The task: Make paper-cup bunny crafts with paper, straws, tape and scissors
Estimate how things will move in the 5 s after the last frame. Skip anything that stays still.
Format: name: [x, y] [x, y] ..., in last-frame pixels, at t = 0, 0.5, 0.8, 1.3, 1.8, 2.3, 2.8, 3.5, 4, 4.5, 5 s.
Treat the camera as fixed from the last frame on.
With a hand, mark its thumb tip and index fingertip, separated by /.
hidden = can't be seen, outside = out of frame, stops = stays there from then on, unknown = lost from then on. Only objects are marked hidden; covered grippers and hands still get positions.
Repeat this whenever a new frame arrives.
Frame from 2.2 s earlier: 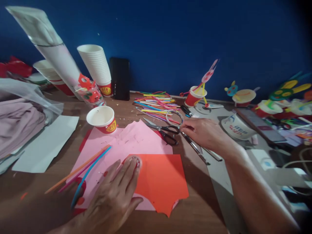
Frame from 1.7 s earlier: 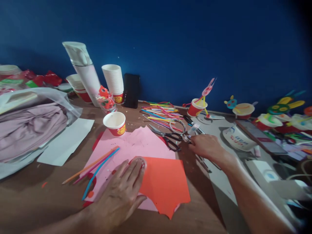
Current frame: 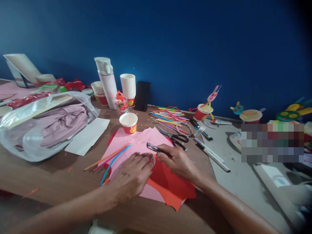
black and white pen: [158, 150] [156, 160] [157, 160] [180, 128] [175, 141] [166, 128] [141, 137] [139, 140] [144, 137] [152, 136] [164, 142]
left hand: [150, 172]/[157, 163] [148, 154]/[141, 167] [146, 157]/[139, 171] [149, 135]/[146, 136] [156, 190]/[154, 161] [159, 188]/[155, 163] [152, 175]/[155, 162] [157, 178]/[155, 165] [160, 179]/[155, 162] [165, 188]/[155, 163] [163, 191]/[155, 164]
right hand: [159, 154]/[155, 154] [159, 162]/[156, 162] [164, 159]/[161, 158] [178, 132]/[176, 119] [173, 139]/[172, 131] [158, 130]/[157, 135] [137, 143]/[142, 148] [135, 146]/[140, 150] [140, 142]/[142, 147] [147, 140]/[149, 145] [156, 145]/[156, 150]

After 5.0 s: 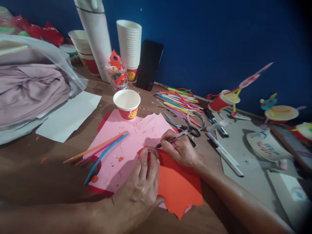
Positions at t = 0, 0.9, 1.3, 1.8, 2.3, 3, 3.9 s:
black and white pen: [174, 138] [184, 164] [182, 165] [181, 164] [182, 168] [180, 191] [163, 214]
small clear tape roll: [150, 156] [150, 156] [151, 157] [154, 157] [153, 160] [150, 164] [147, 167]
left hand: [165, 195]/[157, 162] [162, 187]/[158, 161] [152, 175]/[158, 161] [151, 168]/[158, 159] [150, 165]/[155, 163] [147, 162]/[151, 167] [144, 165]/[148, 172]
right hand: [163, 141]/[162, 146] [170, 159]/[166, 158] [169, 160]/[167, 162] [170, 161]/[167, 162] [170, 164]/[167, 164] [168, 180]/[164, 184] [152, 189]/[153, 197]

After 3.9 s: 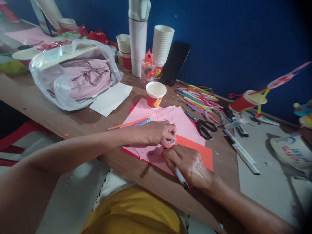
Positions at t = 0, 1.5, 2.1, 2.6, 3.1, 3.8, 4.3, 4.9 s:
black and white pen: [179, 174] [163, 163] [163, 147] [220, 94] [163, 113] [156, 114] [158, 117] [182, 102]
small clear tape roll: [169, 140] [165, 136] hidden hidden [170, 140] [160, 134] hidden hidden
left hand: [165, 140]/[168, 146] [161, 132]/[171, 142] [160, 130]/[166, 139] [168, 141]/[164, 145] [176, 162]/[176, 145] [143, 147]/[149, 130] unknown
right hand: [171, 156]/[170, 164] [162, 147]/[159, 150] [159, 138]/[159, 143] [201, 92]/[202, 93] [155, 117]/[164, 127] [152, 117]/[161, 124] [154, 120]/[161, 128] [172, 105]/[174, 115]

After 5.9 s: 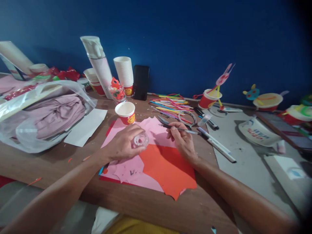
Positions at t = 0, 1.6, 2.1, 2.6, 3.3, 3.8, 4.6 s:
black and white pen: [181, 130] [171, 128] [173, 125] [183, 105] [191, 99] [172, 113] [162, 123]
small clear tape roll: [140, 140] [151, 126] stops
left hand: [144, 147]/[147, 135] [135, 132]/[139, 135] [98, 119]/[96, 126] unknown
right hand: [172, 129]/[169, 127] [169, 131]/[166, 122] [170, 129]/[166, 126] [171, 132]/[169, 118] [189, 111]/[182, 106] [177, 120]/[171, 112] [170, 131]/[162, 127]

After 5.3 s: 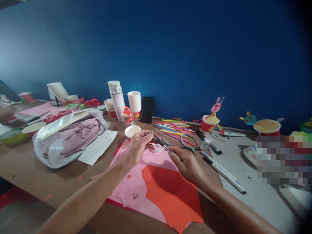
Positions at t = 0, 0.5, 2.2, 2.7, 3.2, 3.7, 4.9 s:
orange paper sheet: [172, 194] [172, 194] [139, 119] [153, 142] [145, 146] [146, 148] [146, 129]
black-handled scissors: [173, 148] [173, 148] [173, 148] [173, 148] [177, 152] [181, 150] [167, 168]
left hand: [153, 134]/[154, 135] [155, 144]/[156, 140] [126, 145]/[120, 147] [149, 167]/[147, 169] [145, 165]/[144, 168] [145, 167]/[145, 169] [149, 144]/[150, 140]
right hand: [171, 154]/[164, 149] [174, 148]/[170, 146] unknown

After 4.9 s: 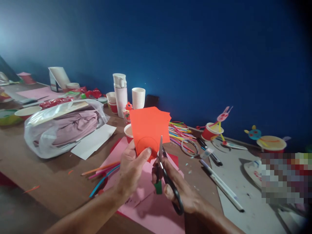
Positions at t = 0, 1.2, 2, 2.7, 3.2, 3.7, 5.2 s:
orange paper sheet: [149, 130] [151, 132] [151, 132] [151, 132] [151, 133] [154, 132] [155, 134]
left hand: [151, 147]/[152, 142] [155, 152]/[157, 150] [155, 152]/[157, 152] [154, 152]/[155, 150] [154, 152]/[154, 156] [154, 153]/[156, 157] [152, 154]/[154, 155]
right hand: [162, 191]/[154, 171] [165, 185]/[158, 171] [163, 185]/[157, 169] [164, 184]/[158, 170] [162, 185]/[158, 172] [162, 185]/[158, 170] [163, 187]/[159, 173]

